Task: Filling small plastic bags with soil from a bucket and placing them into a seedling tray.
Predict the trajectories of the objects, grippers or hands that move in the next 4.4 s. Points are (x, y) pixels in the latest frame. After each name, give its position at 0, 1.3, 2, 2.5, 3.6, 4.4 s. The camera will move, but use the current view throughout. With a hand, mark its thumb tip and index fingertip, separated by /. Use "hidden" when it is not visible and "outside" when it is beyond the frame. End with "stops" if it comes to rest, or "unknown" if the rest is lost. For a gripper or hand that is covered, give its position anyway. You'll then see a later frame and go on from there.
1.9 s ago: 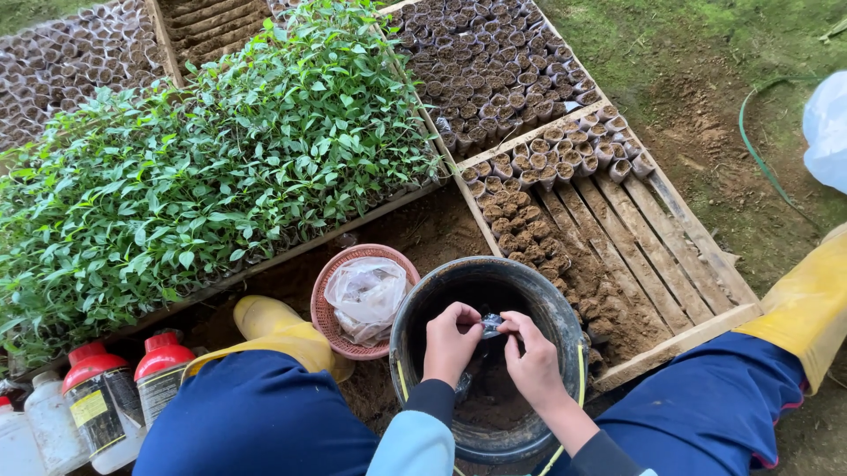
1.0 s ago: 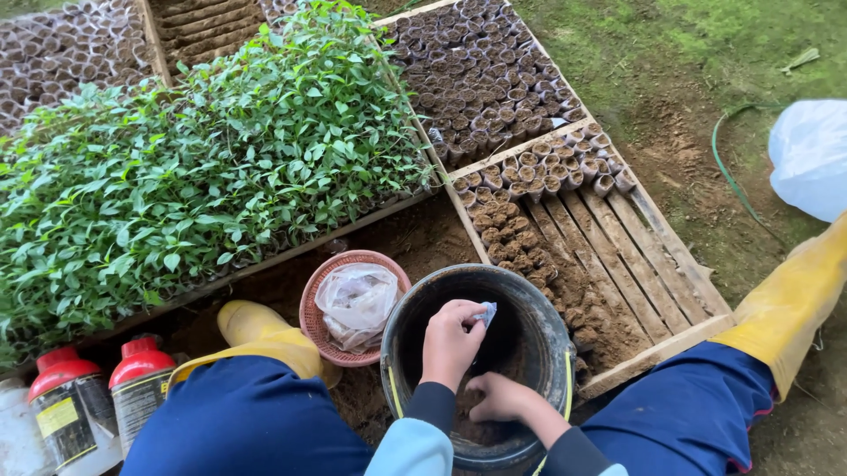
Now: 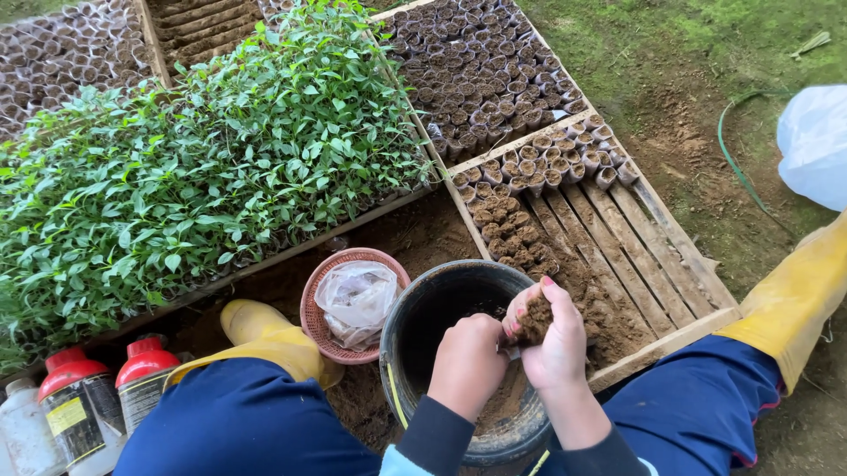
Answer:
small clear plastic bag: (507, 346) (496, 355) (485, 352) (488, 346) (480, 328) (485, 331)
left hand: (493, 354)/(501, 347) (491, 387)/(498, 352) (492, 362)/(501, 325) (487, 364)/(494, 324) (489, 343)/(484, 310) (499, 343)/(493, 317)
right hand: (549, 282)/(535, 300) (506, 349)/(504, 337) (533, 291)/(525, 321) (512, 316)/(512, 308) (515, 325)/(508, 314) (494, 352)/(489, 343)

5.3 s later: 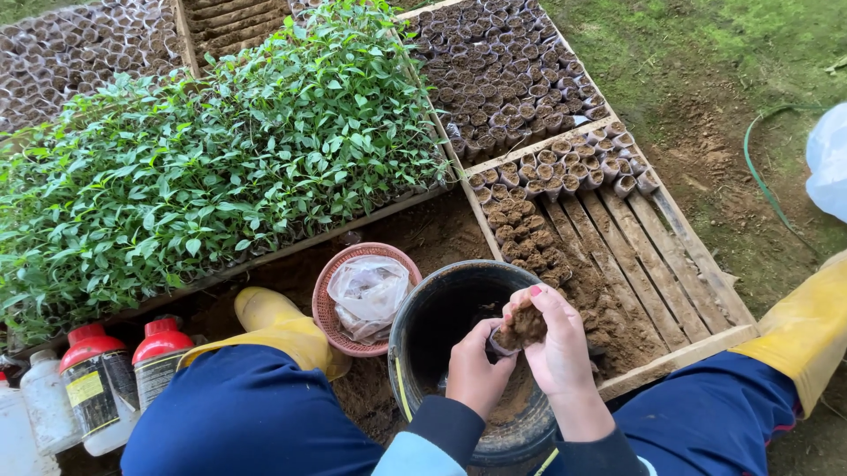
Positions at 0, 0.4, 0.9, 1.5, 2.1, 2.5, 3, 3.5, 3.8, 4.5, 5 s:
right hand: (537, 293)/(524, 299) (535, 295)/(528, 301) (509, 339)/(514, 323) (515, 333)/(519, 316) (538, 301)/(527, 316) (535, 359)/(498, 309) (532, 335)/(512, 299) (510, 334)/(505, 322) (519, 329)/(514, 318) (508, 341)/(512, 329) (522, 323)/(499, 318)

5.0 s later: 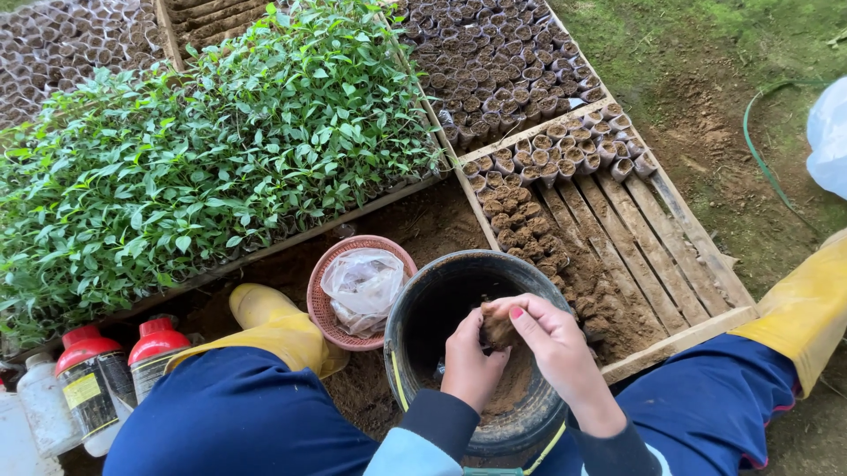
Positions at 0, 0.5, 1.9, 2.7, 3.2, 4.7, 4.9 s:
small clear plastic bag: (495, 332) (484, 331) (601, 347) (600, 337) (598, 348) stops
small clear plastic bag: (439, 369) (439, 369) (439, 369) (439, 369) (439, 369) (474, 332) (479, 324)
left hand: (502, 351)/(495, 310) (495, 349)/(488, 302) (562, 399)/(579, 366) (563, 406)/(583, 375) (562, 408)/(580, 377) (464, 329)/(461, 310) (461, 313)/(464, 302)
right hand: (514, 314)/(491, 309) (511, 358)/(480, 304) (624, 355)/(613, 340) (623, 344)/(612, 319) (639, 340)/(627, 315) (493, 341)/(481, 336) (498, 334)/(491, 325)

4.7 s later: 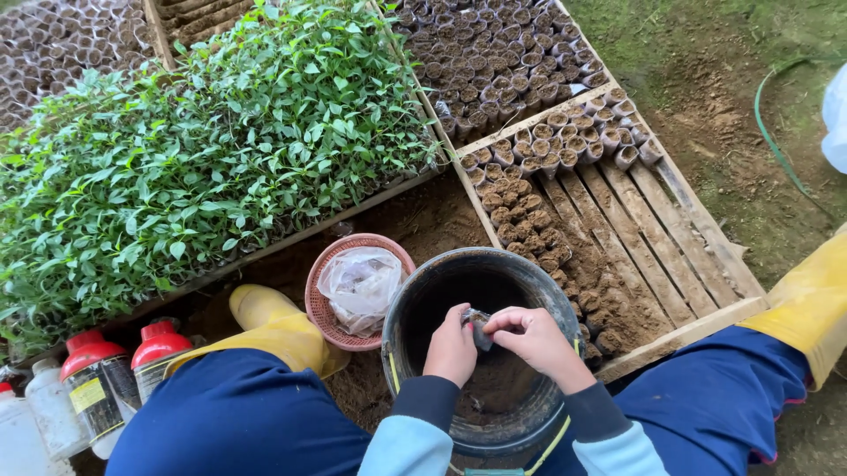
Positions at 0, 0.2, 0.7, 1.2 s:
small clear plastic bag: (478, 328) (483, 321) (489, 310) (477, 313)
left hand: (467, 326)/(464, 307) (464, 311)/(467, 299) (478, 319)/(475, 295) (486, 314)/(472, 297)
right hand: (497, 338)/(484, 333) (502, 330)/(494, 321) (501, 316)/(505, 307) (488, 326)/(482, 313)

